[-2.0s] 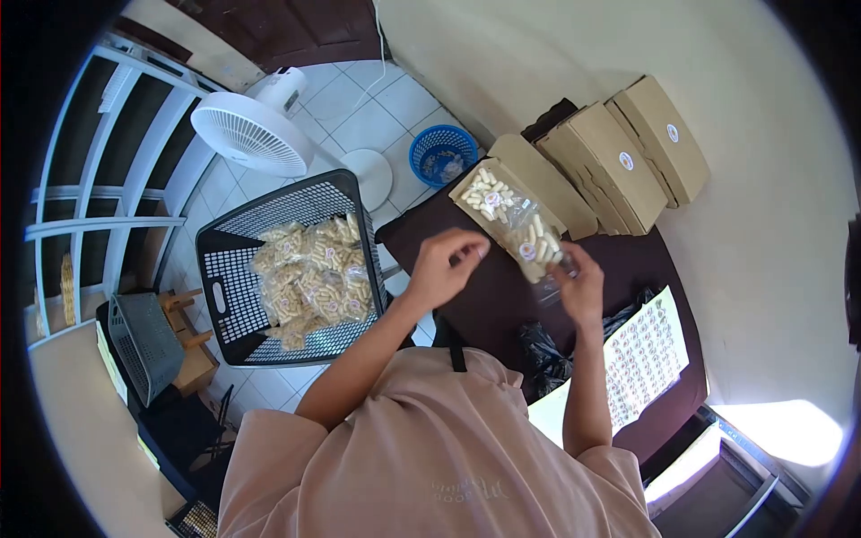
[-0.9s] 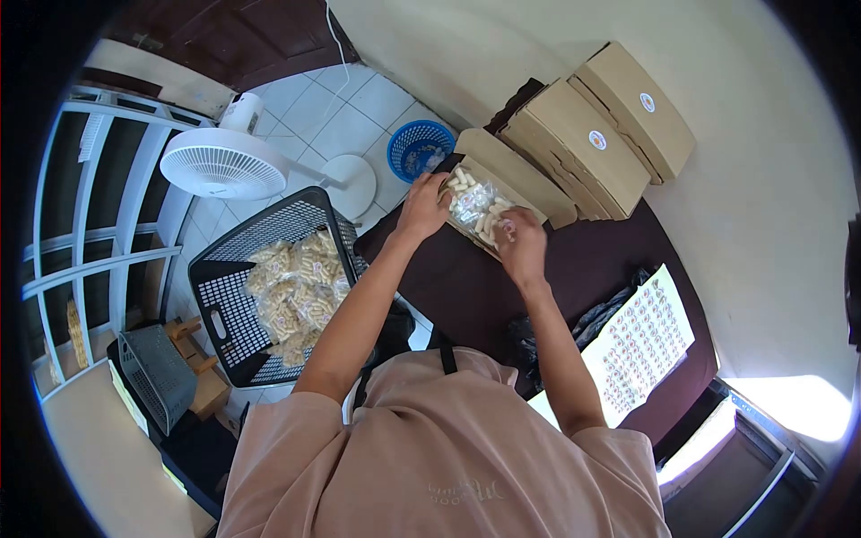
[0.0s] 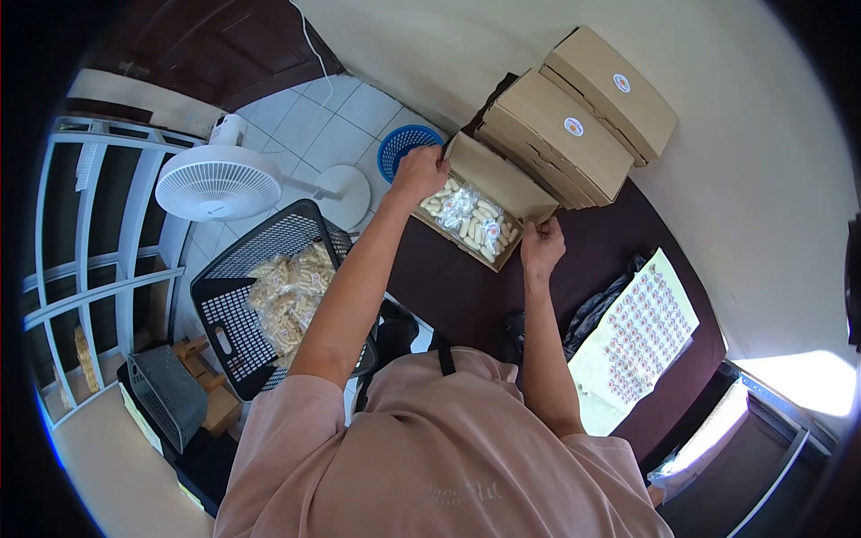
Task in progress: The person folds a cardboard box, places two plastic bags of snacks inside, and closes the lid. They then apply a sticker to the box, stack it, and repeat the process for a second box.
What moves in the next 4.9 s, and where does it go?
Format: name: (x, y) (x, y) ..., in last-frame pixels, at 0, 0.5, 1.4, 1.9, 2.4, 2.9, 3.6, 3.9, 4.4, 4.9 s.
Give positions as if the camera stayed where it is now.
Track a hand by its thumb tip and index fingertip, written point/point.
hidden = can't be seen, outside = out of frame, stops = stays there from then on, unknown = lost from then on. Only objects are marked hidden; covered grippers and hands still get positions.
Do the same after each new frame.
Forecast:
brown cardboard box: (482, 202) (471, 223) (452, 219) (451, 222) stops
left hand: (446, 161)/(438, 161) (431, 189)/(435, 169) (414, 207)/(419, 178) (405, 217)/(405, 191) (425, 228)/(410, 202) (424, 232)/(404, 205) (435, 250)/(417, 221) stops
right hand: (529, 222)/(536, 223) (507, 253)/(522, 229) (449, 254)/(459, 232) (450, 255)/(456, 236) (451, 259)/(456, 238) (450, 255)/(454, 238) stops

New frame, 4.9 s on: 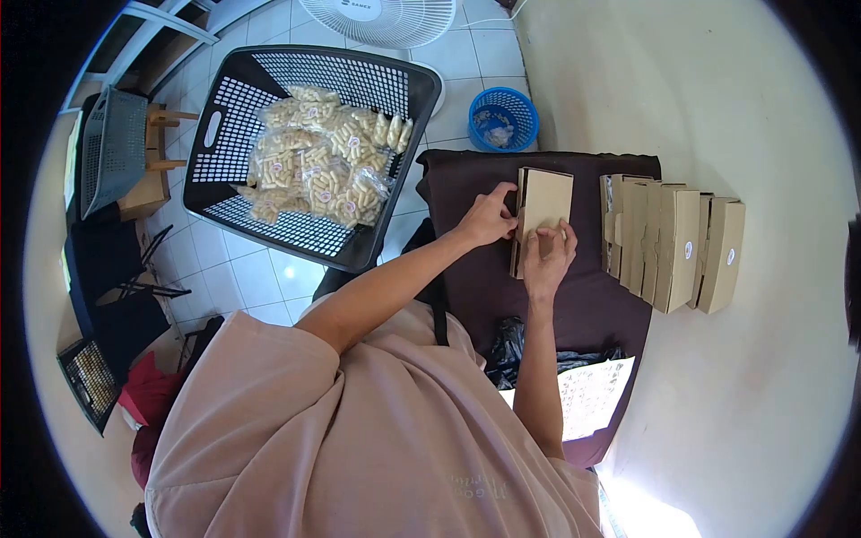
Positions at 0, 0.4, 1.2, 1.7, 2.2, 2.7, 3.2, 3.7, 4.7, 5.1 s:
round logo sticker: hidden hidden hidden hidden hidden hidden (575, 379) (545, 233) stops
left hand: (515, 221)/(515, 190) (509, 220)/(512, 192) (537, 197)/(536, 175) (543, 263)/(568, 229) (538, 273)/(576, 225) (539, 280)/(571, 223) (543, 267)/(563, 213) (524, 249)/(540, 231) (515, 248)/(527, 240) (511, 197)/(520, 179)
right hand: (527, 237)/(542, 232) (523, 235)/(540, 231) (523, 235)/(537, 231) (592, 362)/(592, 363) (546, 402)/(552, 399) (544, 397)/(545, 399) (565, 364)/(568, 368) (543, 231)/(550, 235) (546, 237)/(557, 240) (524, 261)/(558, 249)

